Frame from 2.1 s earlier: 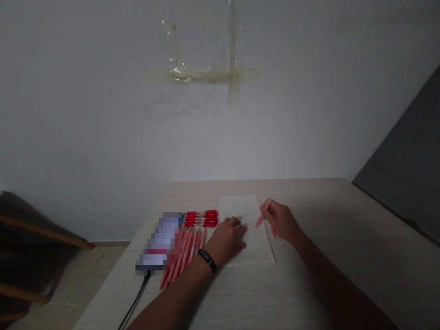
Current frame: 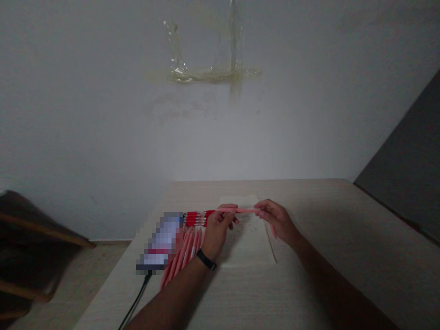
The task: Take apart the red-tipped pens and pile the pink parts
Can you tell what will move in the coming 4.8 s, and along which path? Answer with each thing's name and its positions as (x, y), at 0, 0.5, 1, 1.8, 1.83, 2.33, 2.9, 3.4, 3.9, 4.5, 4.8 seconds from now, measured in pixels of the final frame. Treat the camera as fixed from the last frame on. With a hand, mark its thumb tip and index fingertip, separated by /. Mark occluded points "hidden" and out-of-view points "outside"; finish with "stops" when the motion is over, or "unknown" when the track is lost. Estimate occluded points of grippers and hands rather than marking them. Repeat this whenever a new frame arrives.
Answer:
pink pen: (240, 211) (239, 211) (240, 211) (239, 211) (239, 211) (245, 222) (265, 212) (288, 214) (288, 222) stops
left hand: (236, 211)/(238, 208) (233, 209)/(236, 207) (235, 209)/(237, 208) (234, 208)/(235, 207) (234, 209)/(235, 208) (246, 219)/(246, 219) (245, 234)/(248, 229) stops
right hand: (259, 211)/(256, 210) (258, 214)/(259, 215) (258, 215)/(259, 216) (259, 216)/(257, 215) (259, 216)/(257, 215) (252, 226)/(252, 226) (269, 212)/(268, 215) (295, 214)/(293, 218) (296, 217)/(293, 220) (291, 221)/(290, 221) (289, 215)/(289, 218)

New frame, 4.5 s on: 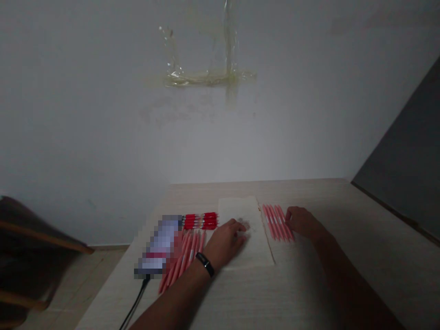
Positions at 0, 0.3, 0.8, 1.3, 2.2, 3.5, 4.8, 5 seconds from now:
pink pen with pointed front barrel: (203, 240) (203, 240) hidden hidden (236, 218) (246, 227) stops
left hand: (242, 239)/(247, 233) (243, 239)/(246, 233) (207, 229)/(206, 225) (203, 233)/(206, 230) (221, 212)/(219, 216) (238, 228)/(240, 230) stops
right hand: (290, 222)/(288, 221) (287, 216)/(288, 218) (266, 217)/(268, 225) (267, 227)/(268, 232) (253, 221)/(257, 228) (254, 223)/(256, 230) (251, 229)/(252, 229) (253, 230)/(253, 229)

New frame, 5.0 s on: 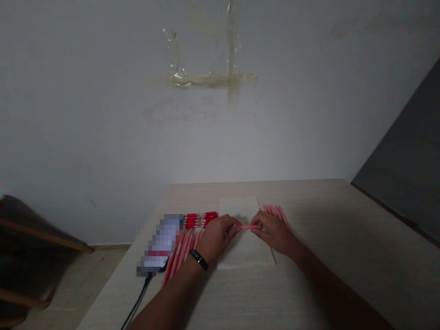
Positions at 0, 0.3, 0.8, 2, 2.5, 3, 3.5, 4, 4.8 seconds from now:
pink pen with pointed front barrel: (246, 227) (246, 228) (246, 230) (251, 234) (259, 231) (258, 230) (258, 231) (257, 232) (255, 225)
pink rear pen barrel: hidden hidden hidden (238, 230) (233, 225) (232, 223) (231, 239) hidden hidden
left hand: (240, 228)/(241, 228) (241, 229)/(241, 228) (242, 232)/(244, 231) (240, 232)/(241, 233) (236, 227)/(234, 227) (234, 221)/(233, 220) (233, 227)/(234, 220) (236, 230)/(238, 219) (239, 238)/(242, 238)
right hand: (254, 230)/(254, 229) (254, 232)/(253, 230) (250, 234)/(248, 233) (255, 238)/(246, 234) (260, 232)/(253, 229) (259, 231)/(252, 228) (258, 232)/(252, 228) (258, 233)/(249, 231) (257, 226)/(252, 227)

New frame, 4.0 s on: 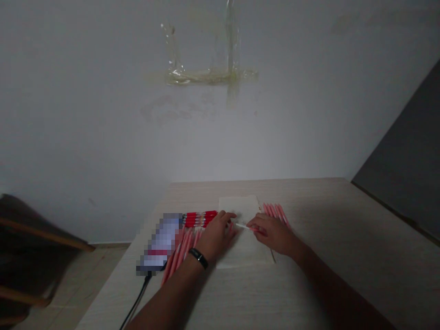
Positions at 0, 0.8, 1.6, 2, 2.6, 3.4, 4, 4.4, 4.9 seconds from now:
pink pen with pointed front barrel: (257, 231) (255, 224) (261, 218) (261, 219) (262, 216) (257, 219) (256, 221) (257, 226) (257, 229)
left hand: (235, 228)/(238, 218) (238, 236)/(241, 237) (234, 233)/(237, 234) (234, 233)/(237, 234) (234, 231)/(236, 233) (232, 231)/(234, 233) (235, 234)/(237, 234) (237, 236)/(242, 235) (237, 236)/(242, 236)
right hand: (258, 232)/(249, 230) (257, 225)/(252, 226) (262, 219)/(256, 218) (261, 220)/(255, 219) (262, 217)/(258, 215) (258, 222)/(254, 221) (254, 225)/(252, 224) (257, 227)/(255, 228) (256, 230)/(253, 231)

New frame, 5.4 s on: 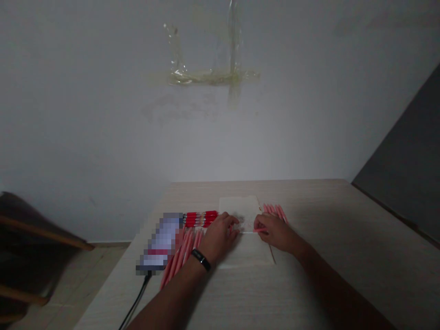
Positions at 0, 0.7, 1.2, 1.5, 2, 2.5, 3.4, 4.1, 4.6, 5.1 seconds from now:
pink pen with pointed front barrel: (261, 230) (260, 229) (250, 230) (250, 228) (254, 220) (253, 222) hidden (253, 224) stops
left hand: (236, 231)/(239, 225) (235, 234)/(239, 228) (246, 239)/(247, 240) (243, 237)/(245, 241) (245, 255)/(245, 251) (241, 252)/(245, 255) (240, 236)/(243, 238) (235, 235)/(239, 227) (235, 235)/(236, 228) (232, 235)/(235, 229)
right hand: (264, 232)/(258, 231) (264, 231)/(258, 230) (254, 229)/(249, 232) (255, 228)/(250, 230) (258, 222)/(252, 220) (258, 223)/(252, 220) (249, 236)/(249, 238) (260, 227)/(260, 228) (260, 228)/(260, 229) (263, 233)/(262, 234)

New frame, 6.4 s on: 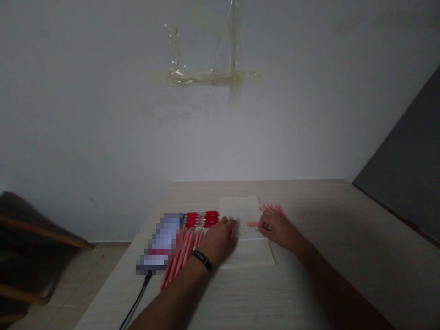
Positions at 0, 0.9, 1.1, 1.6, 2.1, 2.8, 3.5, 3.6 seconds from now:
pink pen with pointed front barrel: (254, 224) (254, 224) (254, 224) (250, 225) (247, 224) stops
left hand: (232, 234)/(237, 226) (233, 232)/(237, 224) (234, 231)/(239, 223) (240, 233)/(245, 225) (239, 229)/(243, 226) (239, 223)/(239, 223) stops
right hand: (261, 228)/(263, 231) (260, 233)/(262, 234) (259, 227)/(261, 229) (251, 224)/(252, 225) (251, 224)/(252, 224) (249, 228)/(251, 224) (252, 223)/(253, 224) (251, 223)/(252, 226)

